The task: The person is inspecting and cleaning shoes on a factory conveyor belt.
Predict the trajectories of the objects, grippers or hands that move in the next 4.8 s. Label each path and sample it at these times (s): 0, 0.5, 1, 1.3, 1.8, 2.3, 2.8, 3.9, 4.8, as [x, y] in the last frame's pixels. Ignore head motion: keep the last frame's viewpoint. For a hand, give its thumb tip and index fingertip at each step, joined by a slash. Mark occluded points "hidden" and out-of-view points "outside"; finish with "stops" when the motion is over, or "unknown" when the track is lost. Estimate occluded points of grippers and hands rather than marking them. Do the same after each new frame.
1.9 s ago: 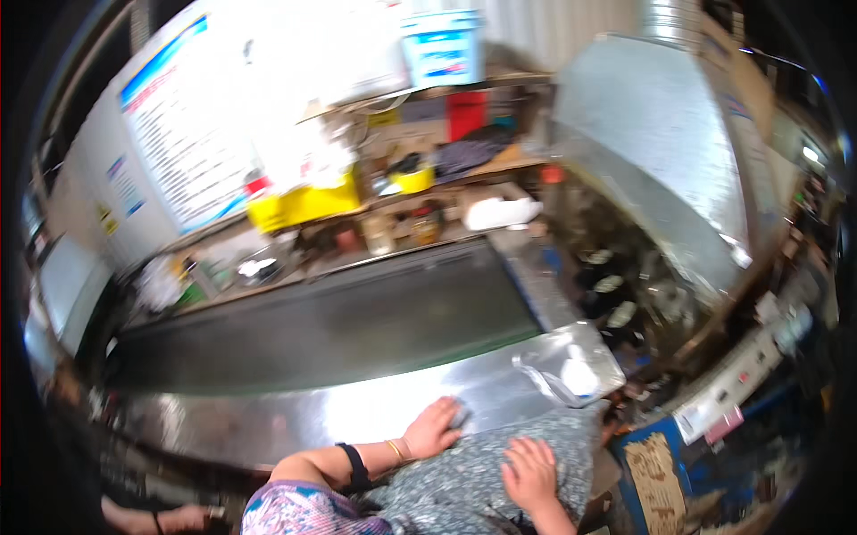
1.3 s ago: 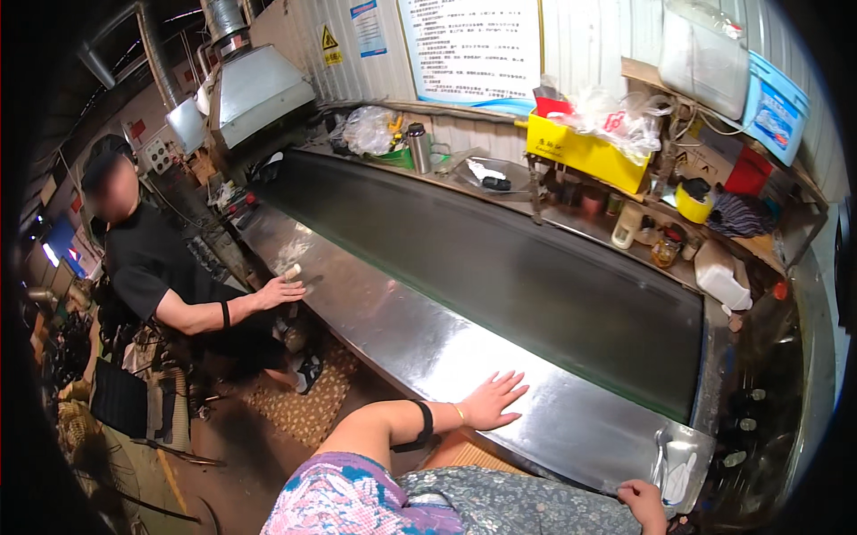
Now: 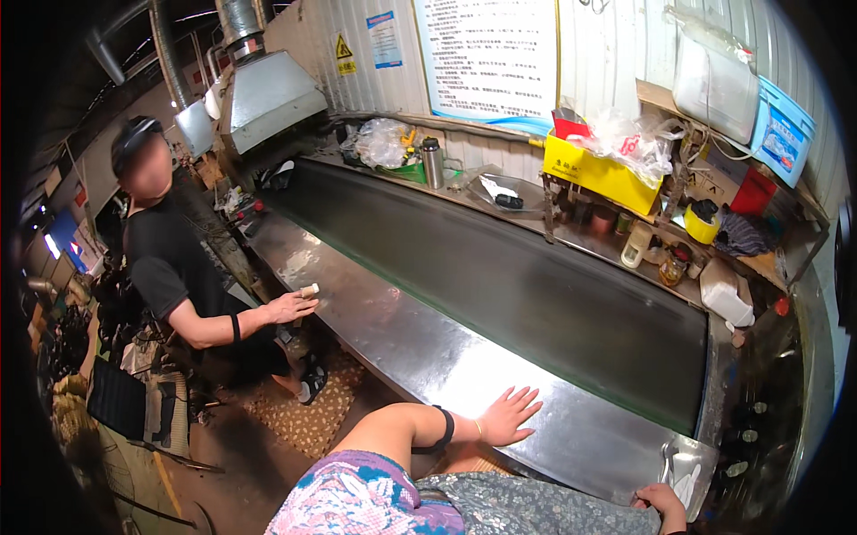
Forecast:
right hand: [640, 491]/[639, 500] [641, 484]/[637, 499] [640, 487]/[638, 496] [641, 488]/[639, 497] [640, 489]/[637, 498] [639, 491]/[636, 501] [638, 492]/[634, 501] [641, 491]/[636, 500] outside/[653, 528]

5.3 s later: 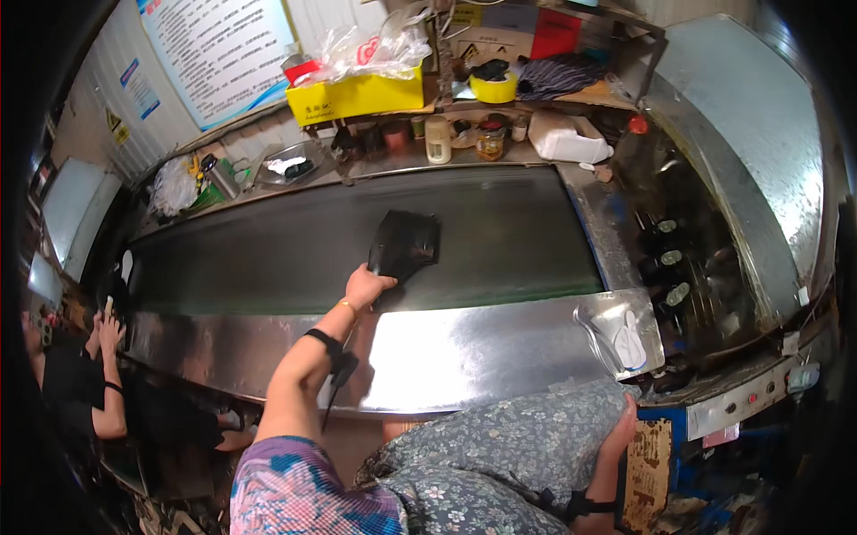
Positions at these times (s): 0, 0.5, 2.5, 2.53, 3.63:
black leather ankle boot: [400, 250] [614, 416] [588, 468] [589, 470] [574, 476]
left hand: [391, 280]/[373, 269] [556, 431]/[568, 410] [610, 427]/[626, 395] [615, 406]/[632, 393] [621, 446]/[635, 424]
right hand: [632, 409]/[629, 394] [662, 437]/[691, 372] [590, 481]/[616, 455] [596, 477]/[618, 452] [640, 445]/[639, 420]

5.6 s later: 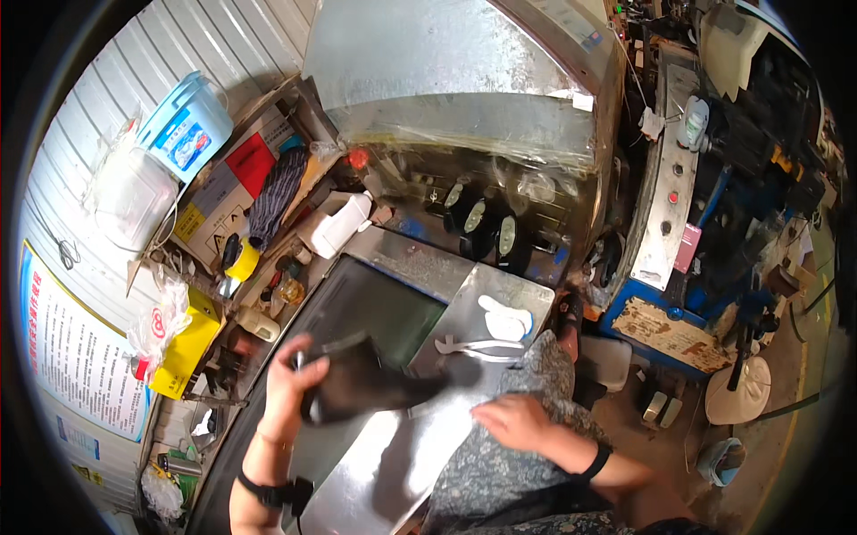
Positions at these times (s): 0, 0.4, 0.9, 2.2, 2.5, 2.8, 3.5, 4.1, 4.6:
black leather ankle boot: [359, 381] [406, 222] [430, 204] stops
left hand: [331, 375]/[318, 351] [406, 230]/[375, 210] [435, 271]/[434, 260] [390, 470]/[378, 463] stops
right hand: [481, 418]/[478, 413] [481, 429]/[474, 418] [486, 428]/[475, 411] [702, 375]/[737, 361] [713, 357]/[733, 354] [724, 351]/[722, 360] [715, 359]/[717, 362] [728, 360]/[730, 360] [730, 357]/[735, 356]

